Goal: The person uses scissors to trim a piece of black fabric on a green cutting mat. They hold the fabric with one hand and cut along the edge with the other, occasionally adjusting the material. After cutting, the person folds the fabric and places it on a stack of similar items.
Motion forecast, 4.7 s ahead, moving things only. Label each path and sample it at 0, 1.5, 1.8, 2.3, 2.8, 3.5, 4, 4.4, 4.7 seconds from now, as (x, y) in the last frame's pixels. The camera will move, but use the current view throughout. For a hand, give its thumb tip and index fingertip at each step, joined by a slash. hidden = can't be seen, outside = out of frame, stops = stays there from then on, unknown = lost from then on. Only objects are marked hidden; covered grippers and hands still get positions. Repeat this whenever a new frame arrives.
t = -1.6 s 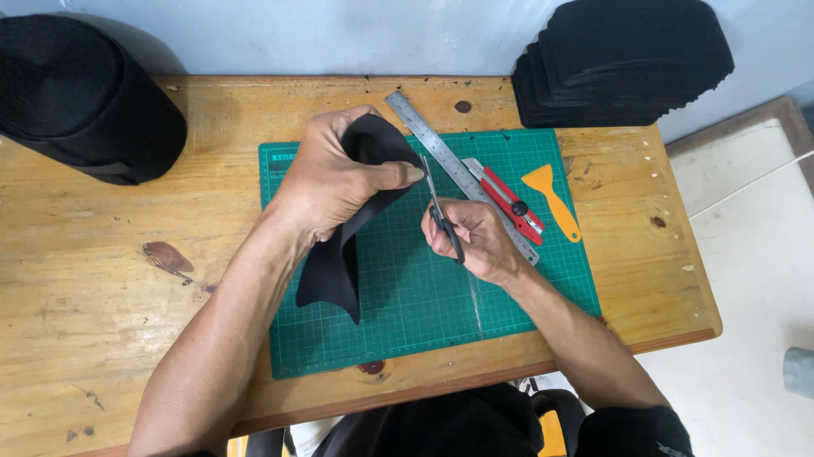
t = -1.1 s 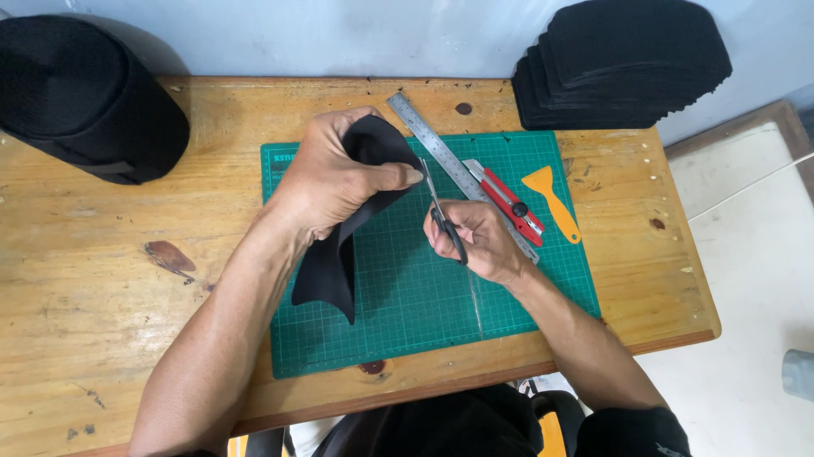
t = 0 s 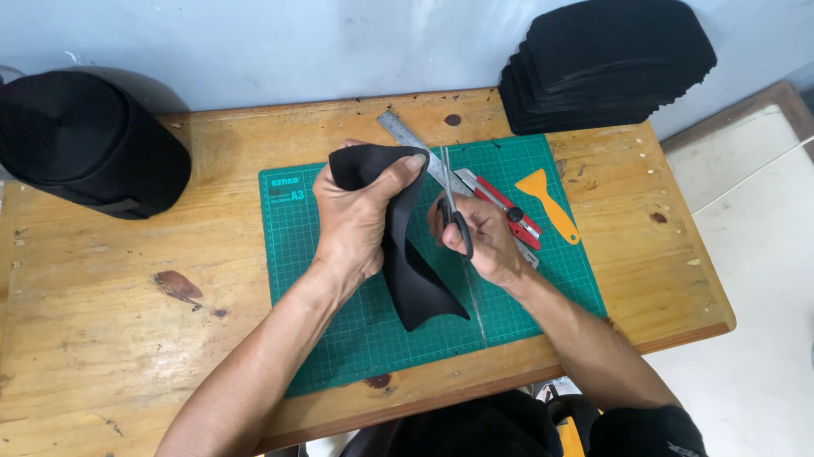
black fabric strip: (399, 234) (378, 239) (365, 241) (360, 245) (353, 247) (344, 248) (339, 248) (337, 247) (343, 234)
black-handled scissors: (452, 207) (440, 210) (438, 215) (435, 215) (433, 215) (431, 221) (430, 223) (428, 222) (440, 205)
left hand: (421, 157)/(392, 166) (420, 171)/(395, 170) (411, 175)/(392, 166) (410, 177)/(393, 169) (407, 181)/(391, 170) (405, 186)/(392, 171) (400, 191)/(389, 175) (398, 189)/(388, 173) (393, 168)/(377, 156)
right hand: (439, 229)/(438, 244) (429, 232)/(438, 250) (430, 236)/(435, 252) (424, 238)/(430, 249) (423, 243)/(435, 257) (422, 251)/(433, 261) (423, 251)/(435, 265) (417, 251)/(434, 263) (425, 235)/(440, 251)

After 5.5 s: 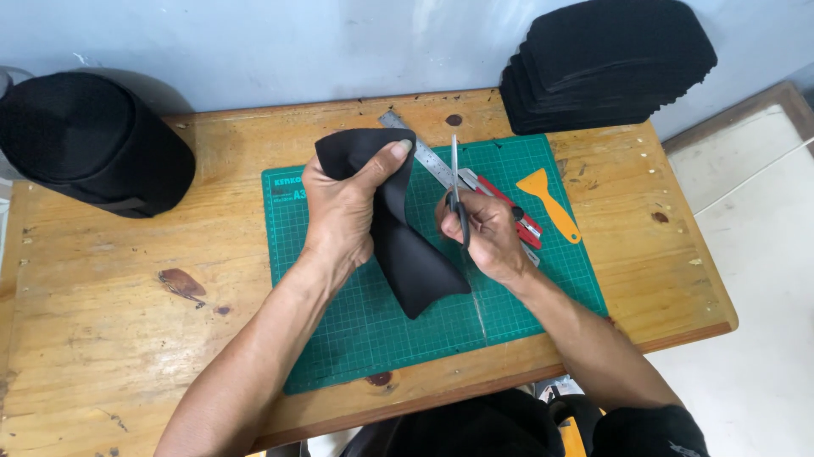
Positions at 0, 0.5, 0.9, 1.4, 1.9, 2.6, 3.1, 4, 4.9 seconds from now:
black fabric strip: (392, 222) (410, 237) (411, 238) (414, 239) (416, 238) (406, 264) (394, 291) (430, 177) (349, 169)
black-handled scissors: (455, 196) (440, 202) (438, 204) (438, 207) (436, 209) (490, 165) (454, 193) (477, 178) (475, 177)
left hand: (407, 144)/(381, 149) (422, 157)/(397, 168) (432, 162)/(401, 174) (422, 164)/(393, 174) (418, 164)/(391, 174) (455, 198)/(439, 188) (445, 236)/(434, 234) (461, 201)/(453, 175) (447, 189)/(427, 172)
right hand: (438, 218)/(445, 236) (420, 226)/(429, 239) (422, 221)/(426, 238) (419, 217)/(427, 241) (418, 219)/(430, 240) (460, 186)/(474, 175) (436, 211)/(452, 192) (460, 195)/(477, 187) (450, 193)/(468, 187)

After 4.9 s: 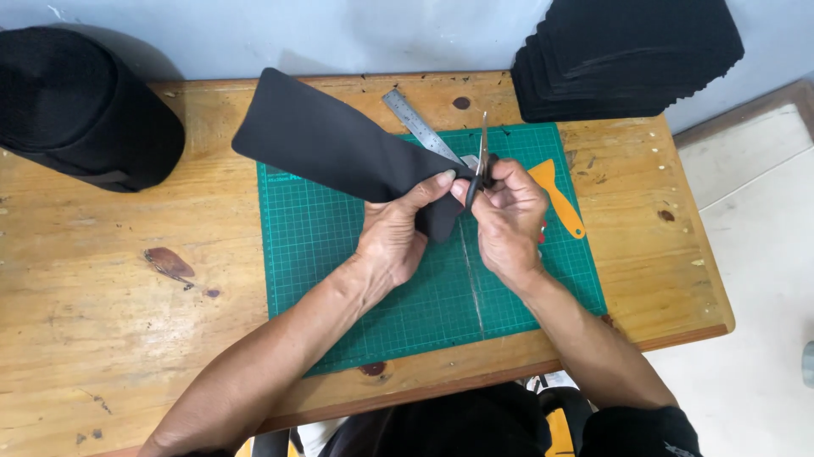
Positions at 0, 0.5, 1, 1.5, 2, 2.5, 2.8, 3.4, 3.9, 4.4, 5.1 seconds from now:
black fabric strip: (350, 150) (263, 106) (273, 102) (273, 100) (270, 98) (283, 126) (285, 129) (285, 130) (283, 129) (282, 125) (288, 96)
black-handled scissors: (482, 165) (451, 186) (446, 189) (445, 189) (442, 194) (442, 197) (444, 198) (447, 200) stops
left hand: (453, 177)/(431, 157) (415, 132)/(383, 110) (425, 142)/(403, 128) (422, 148)/(402, 129) (418, 145)/(401, 134) (423, 158)/(409, 159) (425, 163)/(412, 168) (431, 165)/(419, 170) (437, 168)/(424, 167) (434, 164)/(429, 172) (435, 165)/(417, 148)
right hand: (456, 181)/(475, 175) (437, 213)/(443, 224) (432, 211)/(443, 227) (430, 211)/(442, 226) (427, 212)/(436, 226) (422, 221)/(427, 229) (423, 219)/(427, 232) (423, 225)/(426, 233) (432, 229)/(429, 236) stops

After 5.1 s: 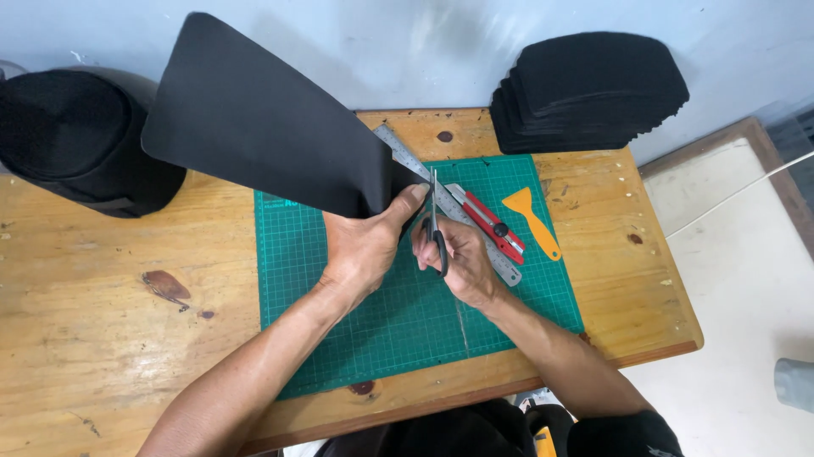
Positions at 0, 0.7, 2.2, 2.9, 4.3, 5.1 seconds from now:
black fabric strip: (286, 133) (294, 115) (309, 99) (314, 99) (280, 114) (275, 110)
left hand: (418, 194)/(402, 179) (408, 184)/(389, 169) (393, 185)/(389, 180) (389, 192)/(384, 184) (415, 175)/(400, 177) (400, 178)/(396, 182)

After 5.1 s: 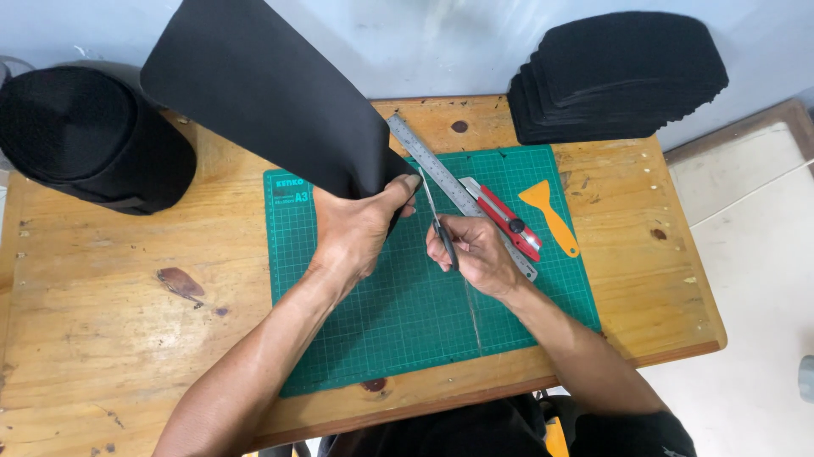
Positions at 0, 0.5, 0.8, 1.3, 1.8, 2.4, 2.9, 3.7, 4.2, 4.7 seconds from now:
black fabric strip: (282, 108) (286, 109) (284, 109) (286, 109) (257, 130) (288, 150) (373, 158) (405, 159) (402, 166) (399, 207)
black-handled scissors: (436, 221) (436, 221) (436, 220) (436, 220) (456, 207) (483, 196) (499, 164) (536, 147) (534, 149) (460, 196)
left hand: (412, 177)/(408, 182) (416, 178)/(411, 184) (415, 176)/(409, 178) (415, 174)/(407, 174) (390, 154)/(369, 147) (424, 178)/(390, 160) (367, 135)/(352, 139) (331, 134)/(314, 122) (332, 145)/(324, 127) (436, 216)/(440, 195)
right hand: (425, 242)/(437, 257) (423, 242)/(438, 259) (419, 241)/(437, 258) (419, 239)/(435, 258) (440, 225)/(446, 247) (455, 210)/(450, 209) (475, 185)/(502, 165) (504, 164)/(523, 153) (503, 167)/(523, 156) (439, 217)/(459, 191)

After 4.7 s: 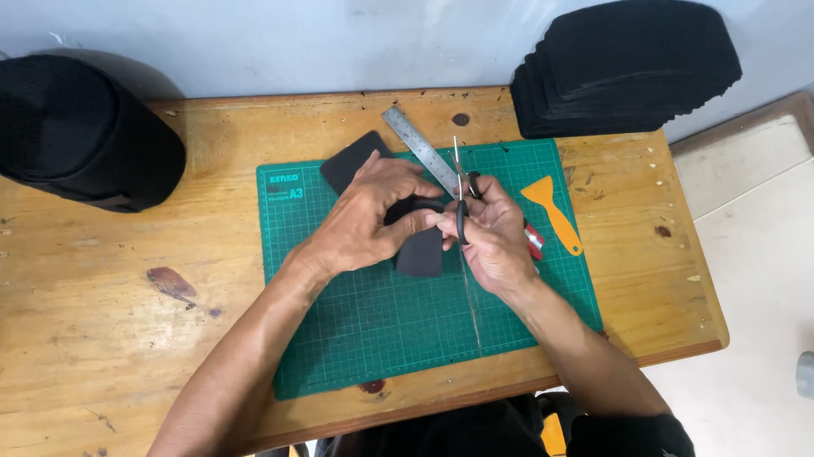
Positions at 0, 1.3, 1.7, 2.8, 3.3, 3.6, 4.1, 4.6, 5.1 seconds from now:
black fabric strip: (397, 207) (376, 249) (376, 250) (374, 247) (376, 252) (375, 251) (374, 251) (377, 253) (369, 243)
black-handled scissors: (460, 194) (433, 221) (433, 222) (432, 221) (435, 223) (435, 225) (435, 223) (438, 225) (464, 187)
left hand: (435, 216)/(439, 194) (404, 177)/(409, 184) (405, 177)/(411, 184) (401, 175)/(407, 182) (406, 180)/(414, 187) (407, 177)/(413, 184) (405, 179)/(413, 184) (407, 185)/(415, 191) (400, 172)/(407, 177)
right hand: (438, 216)/(459, 189) (418, 245)/(430, 260) (418, 251)/(430, 262) (417, 251)/(430, 266) (419, 247)/(431, 263) (424, 251)/(432, 264) (420, 250)/(431, 263) (423, 249)/(434, 262) (444, 207)/(446, 224)

